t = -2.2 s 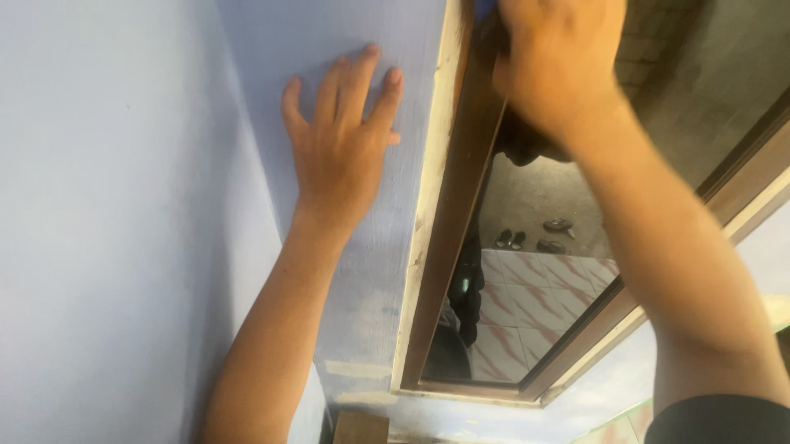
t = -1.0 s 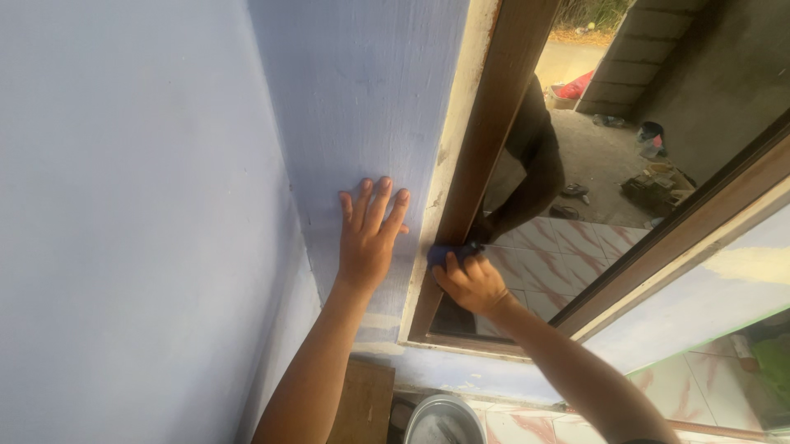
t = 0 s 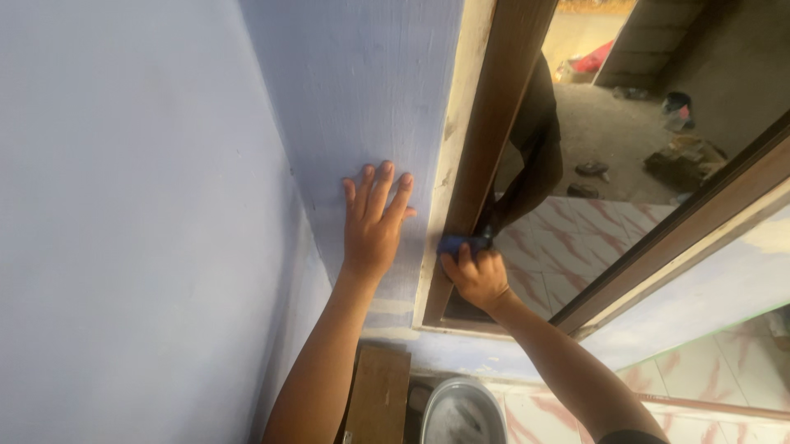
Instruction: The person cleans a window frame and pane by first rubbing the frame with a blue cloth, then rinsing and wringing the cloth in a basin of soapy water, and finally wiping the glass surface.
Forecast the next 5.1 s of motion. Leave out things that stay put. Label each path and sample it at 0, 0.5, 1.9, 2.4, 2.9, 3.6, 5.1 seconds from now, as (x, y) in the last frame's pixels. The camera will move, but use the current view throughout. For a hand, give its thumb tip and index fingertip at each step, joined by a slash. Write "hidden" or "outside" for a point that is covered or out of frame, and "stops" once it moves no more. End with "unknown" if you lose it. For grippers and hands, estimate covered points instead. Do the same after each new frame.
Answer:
blue cloth: (459, 245) (467, 207) (436, 285) (441, 262) (433, 274) (524, 398) (465, 382)
left hand: (414, 208)/(410, 177) (406, 212)/(409, 191) (384, 253)/(396, 231) (373, 266)/(390, 238) (393, 321)/(398, 284) (478, 405)/(476, 380) (469, 386)/(457, 374)
right hand: (455, 263)/(448, 253) (455, 232)/(452, 220) (434, 299)/(426, 292) (430, 277)/(426, 267) (438, 298)/(433, 289) (548, 408)/(503, 381) (472, 369)/(465, 362)

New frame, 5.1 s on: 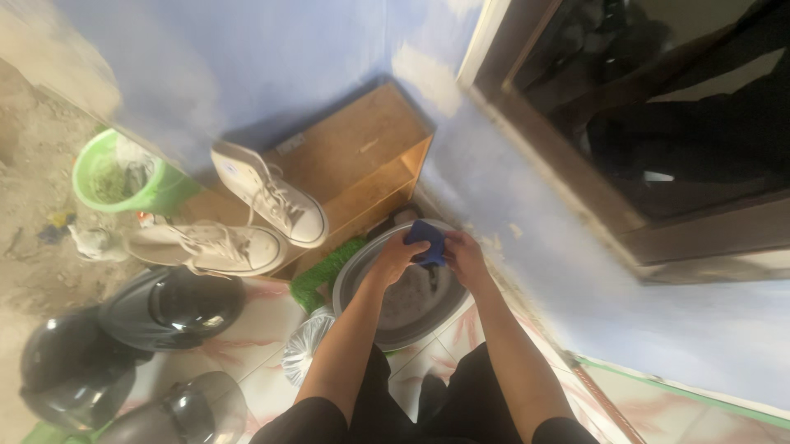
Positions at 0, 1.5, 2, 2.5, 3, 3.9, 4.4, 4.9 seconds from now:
blue cloth: (427, 243) (407, 246) (409, 249) (415, 259) (415, 258) (425, 251) (422, 265) (422, 275)
left hand: (428, 244)/(426, 232) (393, 236)/(397, 234) (409, 250)/(397, 245) (411, 257)/(402, 250) (414, 254)/(404, 246) (424, 249)/(421, 246) (407, 231)/(417, 235) (406, 238)/(416, 247)
right hand: (445, 238)/(443, 231) (414, 234)/(415, 227) (412, 247)/(419, 237) (414, 250)/(420, 242) (415, 247)/(421, 242) (428, 265)/(428, 248) (415, 244)/(421, 247) (417, 248)/(421, 251)

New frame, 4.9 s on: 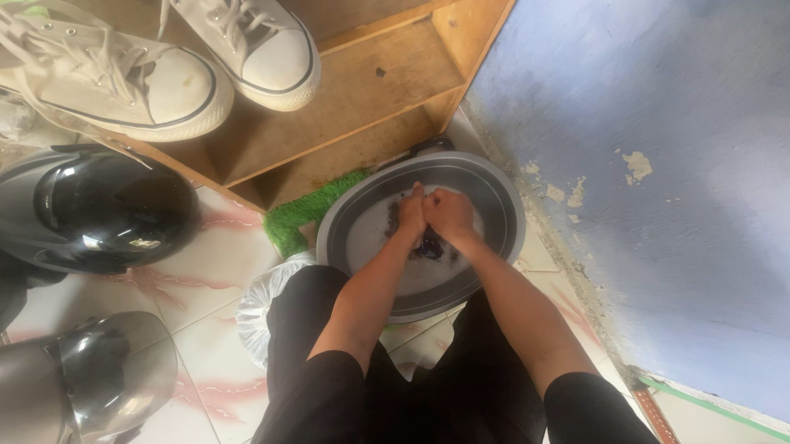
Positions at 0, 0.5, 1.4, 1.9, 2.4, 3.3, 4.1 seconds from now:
blue cloth: (428, 242) (420, 216) (420, 225) (440, 194) (442, 194) (420, 232) (454, 237)
left hand: (416, 182)/(429, 200) (410, 235)/(409, 199) (422, 243)/(416, 215) (435, 204)/(426, 181) (433, 196)/(431, 186) (411, 234)/(419, 219) (432, 219)/(460, 205)
right hand: (429, 196)/(434, 204) (428, 227)/(429, 209) (428, 229)/(432, 223) (466, 208)/(458, 197) (428, 212)/(426, 207) (424, 239)/(425, 230) (441, 235)/(436, 236)

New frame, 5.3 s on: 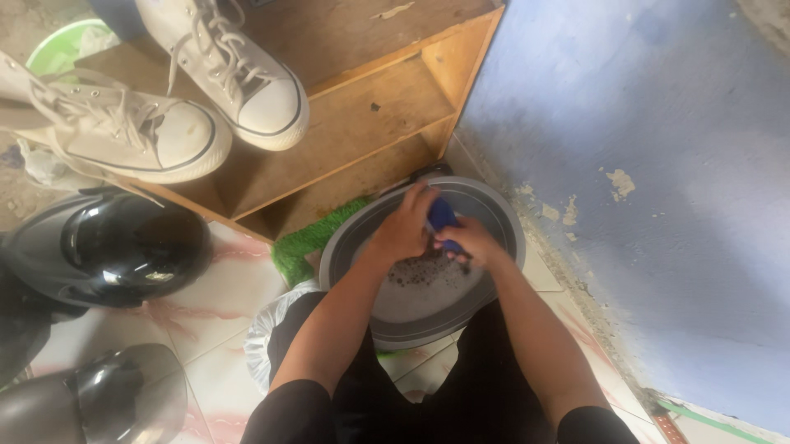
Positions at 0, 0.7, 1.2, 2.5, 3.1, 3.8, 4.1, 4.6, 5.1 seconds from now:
blue cloth: (444, 224) (425, 248) (424, 251) (501, 180) (499, 132) outside outside outside outside
left hand: (424, 235)/(435, 191) (413, 259)/(411, 246) (417, 262)/(414, 260) (518, 196)/(498, 163) (493, 135)/(481, 109) outside outside outside (727, 6)/outside
right hand: (441, 234)/(443, 232) (430, 260)/(432, 248) (433, 264)/(433, 250) (511, 173)/(506, 162) (530, 179)/(524, 146) (599, 97)/(643, 45) (605, 100)/(641, 57) (765, 82)/outside (779, 91)/outside

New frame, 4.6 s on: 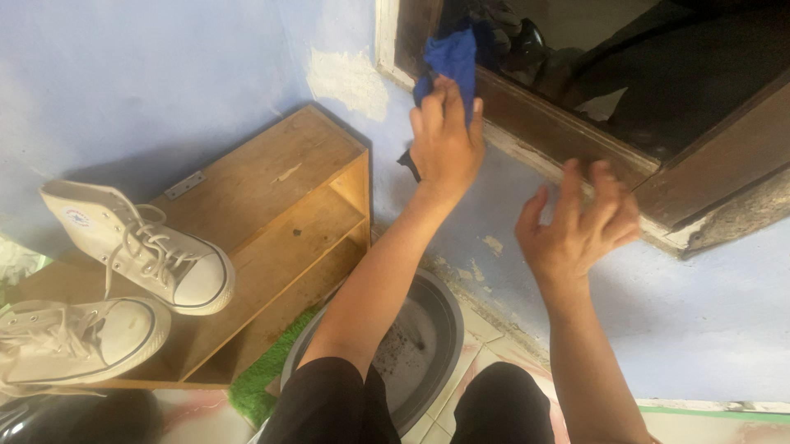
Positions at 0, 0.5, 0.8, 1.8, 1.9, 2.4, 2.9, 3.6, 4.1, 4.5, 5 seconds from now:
blue cloth: (449, 69) (500, 104) (380, 60) (382, 115) (379, 111) (442, 76) (538, 139) (538, 141) (644, 206) (619, 199) (515, 117)
left hand: (478, 104)/(451, 79) (505, 151)/(491, 110) (381, 78)/(344, 35) (360, 77)/(351, 61) (354, 65)/(343, 56) (464, 124)/(446, 82) (539, 190)/(549, 147) (549, 183)/(556, 150) (636, 247)/(645, 228) (581, 231)/(596, 218) (486, 164)/(496, 140)
right hand: (547, 191)/(566, 169) (556, 194)/(579, 164) (553, 194)/(579, 164) (553, 195)/(578, 169) (552, 196)/(577, 169) (550, 197)/(576, 174) (574, 217)/(594, 190) (626, 256)/(656, 235) (647, 250)/(655, 231) (609, 218)/(625, 204) (498, 151)/(507, 123)

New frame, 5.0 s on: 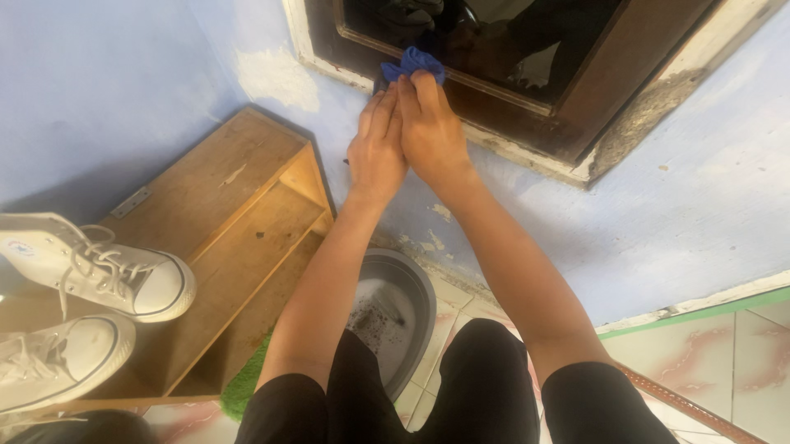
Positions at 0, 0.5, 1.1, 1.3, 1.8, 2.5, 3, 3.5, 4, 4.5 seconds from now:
blue cloth: (412, 69) (519, 118) (530, 138) (493, 117) (484, 108) (527, 128) (387, 54) (314, 33) (341, 128) (364, 100)
left hand: (401, 121)/(402, 95) (513, 163)/(519, 144) (520, 171)/(527, 158) (485, 157)/(489, 138) (474, 147)/(483, 129) (507, 162)/(517, 143) (386, 108)/(383, 79) (344, 71)/(327, 41) (344, 94)/(342, 73) (337, 39)/(323, 12)
right hand: (405, 104)/(404, 76) (526, 145)/(528, 131) (546, 157)/(547, 147) (501, 139)/(502, 121) (492, 134)/(495, 109) (530, 143)/(535, 126) (391, 86)/(380, 58) (332, 47)/(314, 26) (343, 103)/(338, 52) (329, 16)/outside

